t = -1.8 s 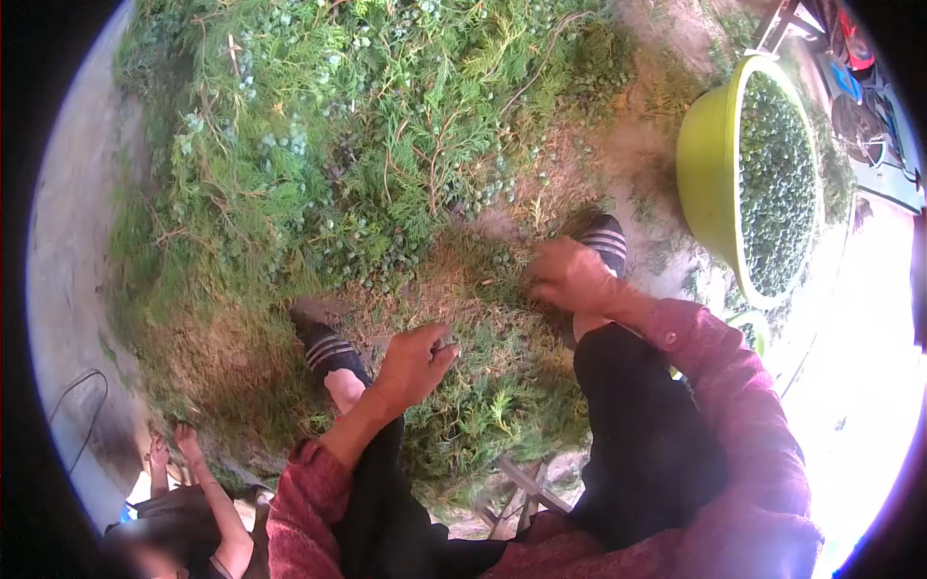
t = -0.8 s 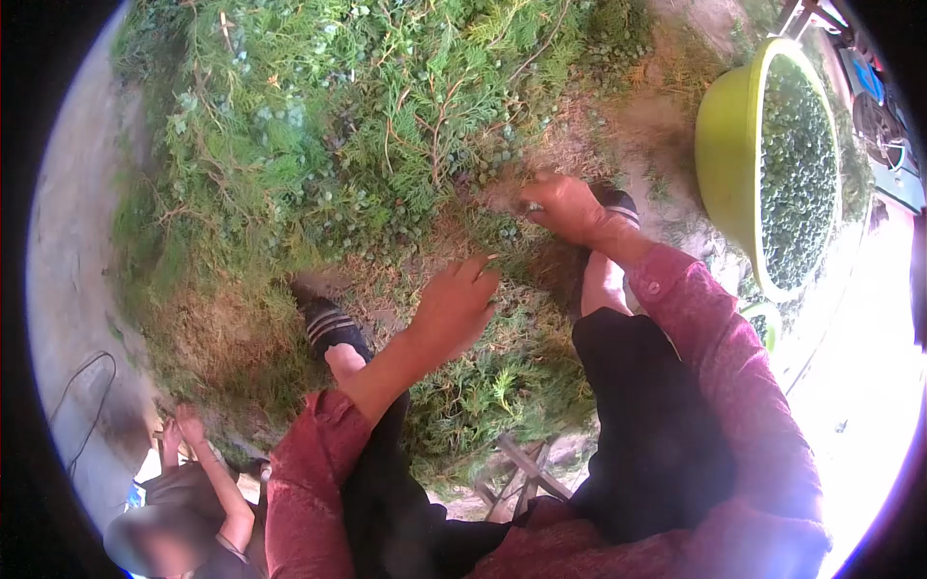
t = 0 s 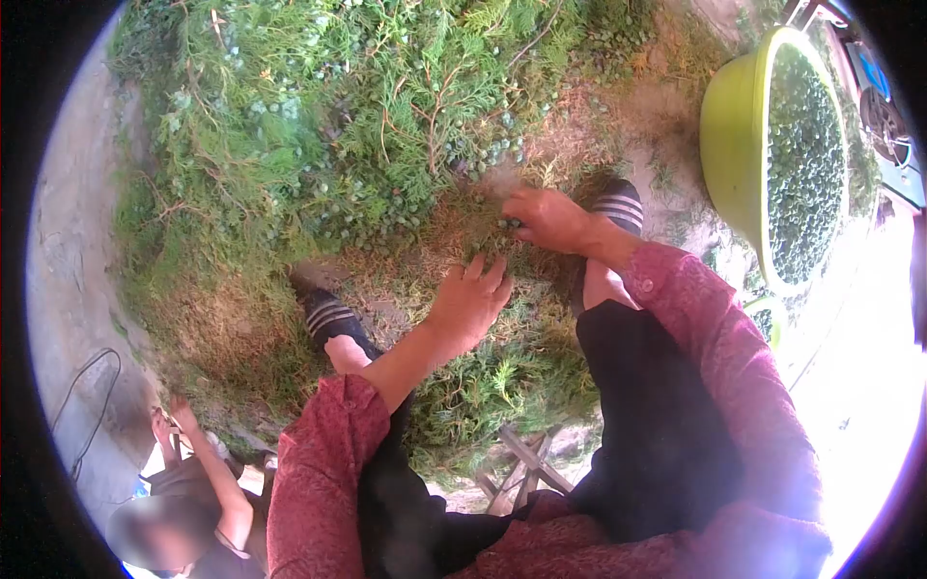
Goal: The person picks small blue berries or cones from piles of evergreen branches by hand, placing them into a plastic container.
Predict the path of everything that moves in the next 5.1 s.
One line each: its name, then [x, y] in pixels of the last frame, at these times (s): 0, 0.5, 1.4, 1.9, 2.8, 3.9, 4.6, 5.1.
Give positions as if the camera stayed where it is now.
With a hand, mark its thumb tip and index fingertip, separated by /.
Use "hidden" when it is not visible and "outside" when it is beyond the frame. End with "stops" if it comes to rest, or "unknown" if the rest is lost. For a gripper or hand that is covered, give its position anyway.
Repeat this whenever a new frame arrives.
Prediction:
left hand: [490, 312]/[508, 276] [491, 283]/[490, 271] [472, 255]/[472, 242] [503, 246]/[492, 237] [447, 251]/[452, 239] [488, 278]/[481, 273] [482, 207]/[467, 202] [481, 176]/[462, 179]
right hand: [519, 235]/[505, 217] [553, 182]/[546, 189] [531, 210]/[527, 215] [527, 217]/[530, 208] [510, 223]/[501, 214] [554, 175]/[554, 169] [513, 162]/[525, 159] [622, 140]/[606, 150]

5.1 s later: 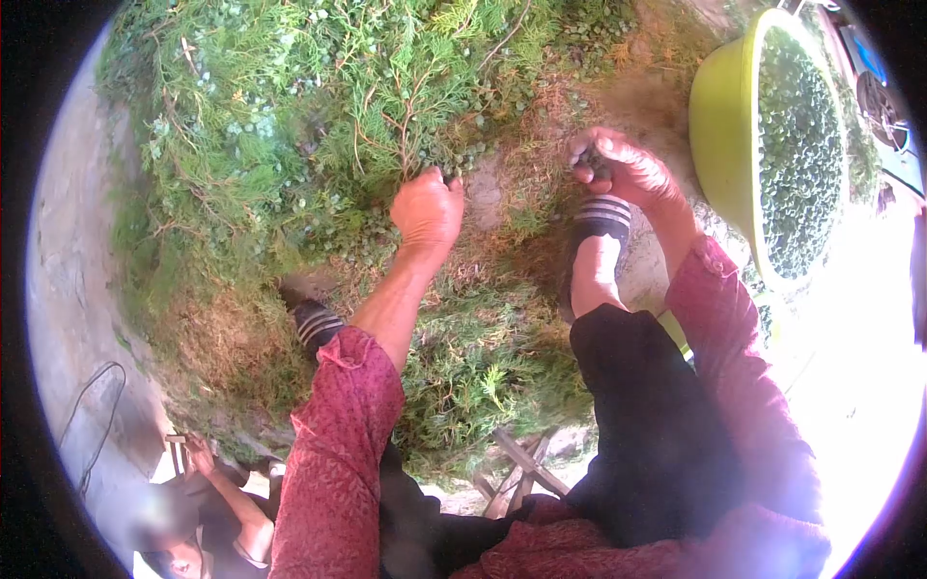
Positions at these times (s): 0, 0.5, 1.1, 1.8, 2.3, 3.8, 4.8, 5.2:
left hand: [457, 182]/[439, 186] [456, 204]/[454, 210] [435, 237]/[442, 228] [460, 199]/[451, 191] [460, 184]/[453, 177] [471, 176]/[468, 168] [507, 195]/[511, 197] [516, 202]/[519, 203]
right hand: [596, 137]/[581, 149] [541, 311]/[545, 308] [501, 194]/[508, 187] [523, 167]/[524, 170] [483, 160]/[486, 145] [543, 123]/[547, 114] [597, 115]/[599, 119] [576, 98]/[580, 94]

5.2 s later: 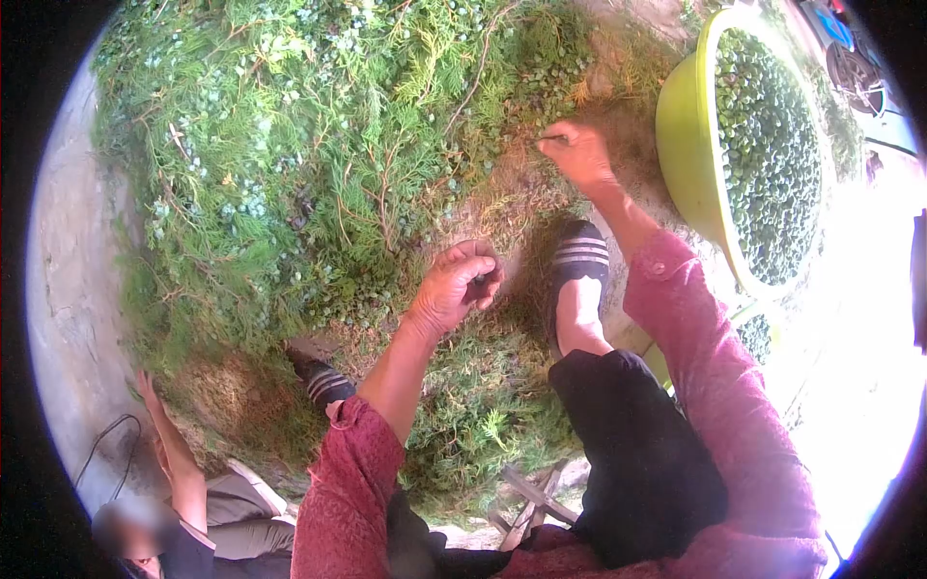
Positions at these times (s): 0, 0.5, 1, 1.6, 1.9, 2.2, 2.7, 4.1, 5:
handful of blue-green cones: hidden [538, 221] [752, 541] hidden hidden hidden hidden hidden hidden
left hand: [489, 261]/[492, 262] [439, 219]/[475, 230] unknown
right hand: [540, 146]/[545, 141] [561, 190]/[531, 196] [766, 445]/[754, 455] [794, 462]/[781, 441] [795, 434]/[781, 402] [529, 374]/[531, 336] [379, 248]/[394, 229] [282, 489]/[263, 459] [276, 465]/[221, 383]

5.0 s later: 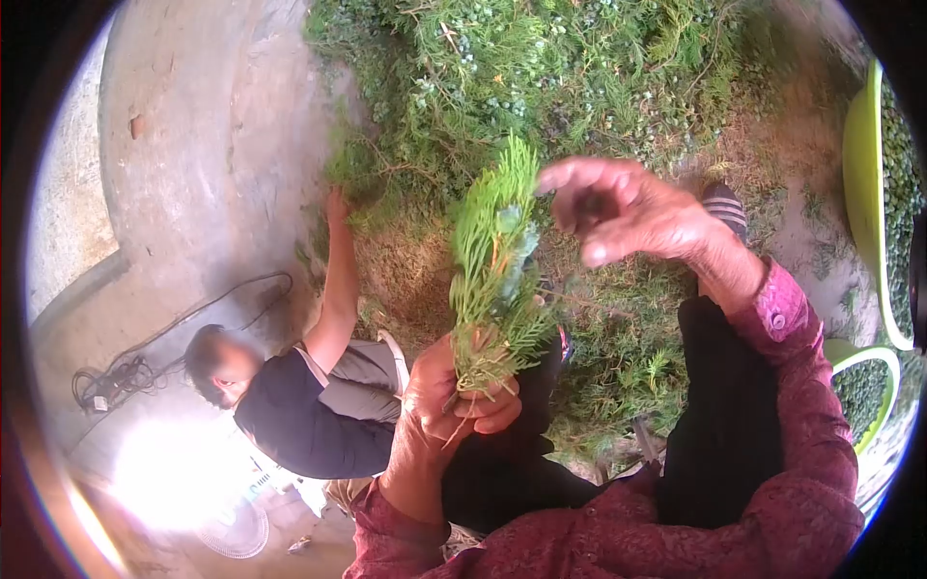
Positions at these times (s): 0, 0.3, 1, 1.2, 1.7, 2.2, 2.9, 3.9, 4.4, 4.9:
evergreen sprig: [495, 268] [526, 251] [469, 280] [469, 278] [476, 279] [485, 298] [501, 289] [464, 292] [476, 286] [489, 286]
handful of blue-green cones: hidden hidden hidden hidden hidden hidden hidden [604, 278] [596, 288] [589, 297]
left hand: [461, 321]/[488, 357] [481, 329]/[538, 311] [484, 337]/[489, 312] [481, 334]/[480, 314] [488, 334]/[493, 309] [485, 343]/[481, 315] [511, 354]/[518, 332] [469, 334]/[452, 304] [482, 341]/[482, 325] [496, 342]/[498, 328]
right hand: [573, 250]/[535, 188] [551, 254]/[539, 253] [595, 159]/[579, 175] [577, 240]/[569, 234] [540, 290]/[543, 281] [609, 166]/[601, 173] [562, 300]/[558, 293] [602, 308]/[579, 300] [591, 305]/[599, 302] [556, 313]/[550, 323]

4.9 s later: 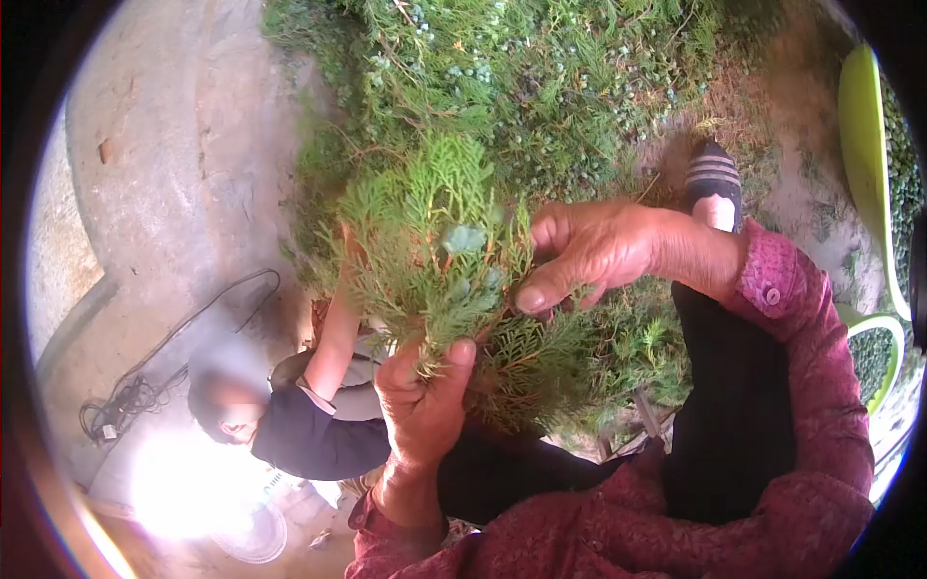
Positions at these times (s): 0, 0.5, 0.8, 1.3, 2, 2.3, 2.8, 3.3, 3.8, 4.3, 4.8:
evergreen sprig: [449, 275] [421, 282] [420, 278] [446, 282] [469, 287] [462, 289] [452, 274] [475, 281] [480, 300] [477, 310] [473, 308]
handful of blue-green cones: [566, 278] [558, 289] [547, 274] [527, 246] [569, 237] [585, 234] [571, 236] [556, 239] [540, 242] [610, 191] [574, 239]
left hand: [462, 338]/[464, 321] [424, 321]/[386, 287] [427, 326]/[407, 293] [450, 324]/[463, 313] [440, 328]/[473, 338] [447, 322]/[462, 315] [471, 328]/[470, 300] [484, 343]/[485, 311] [485, 349]/[490, 313] [473, 361]/[478, 327] [467, 357]/[472, 326]
right hand: [526, 301]/[524, 309] [551, 335]/[546, 317] [542, 335]/[549, 328] [509, 300]/[504, 269] [513, 318]/[534, 313] [568, 260]/[559, 269] [507, 325]/[541, 309] [522, 314]/[533, 314] [522, 290]/[504, 251] [582, 196]/[579, 198] [552, 282]/[537, 273]

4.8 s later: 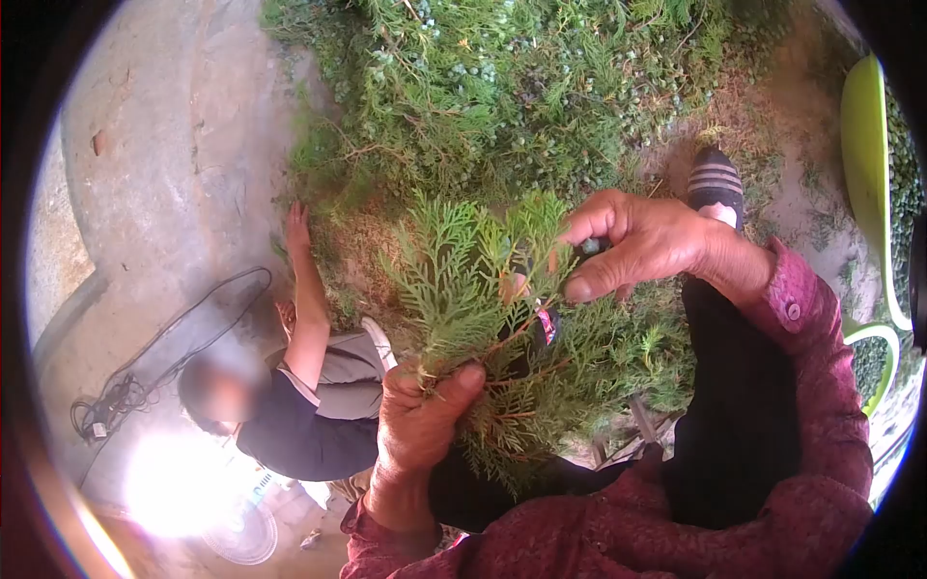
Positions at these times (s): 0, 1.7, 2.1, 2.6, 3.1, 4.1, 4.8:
evergreen sprig: [482, 318] [441, 442] [367, 527] [369, 445] hidden hidden hidden
handful of blue-green cones: [588, 248] [849, 413] hidden hidden hidden hidden hidden
left hand: [476, 369]/[481, 336] [386, 451]/[400, 426] [367, 526]/[373, 511] [382, 463]/[380, 453] [455, 363]/[442, 351] [594, 242]/[588, 224] [587, 252]/[582, 235]
right hand: [566, 292]/[547, 282] [847, 394]/[856, 387] [861, 466]/[864, 453] [849, 469]/[861, 450] [765, 250]/[765, 228] [646, 179]/[644, 170] [669, 129]/[676, 121]

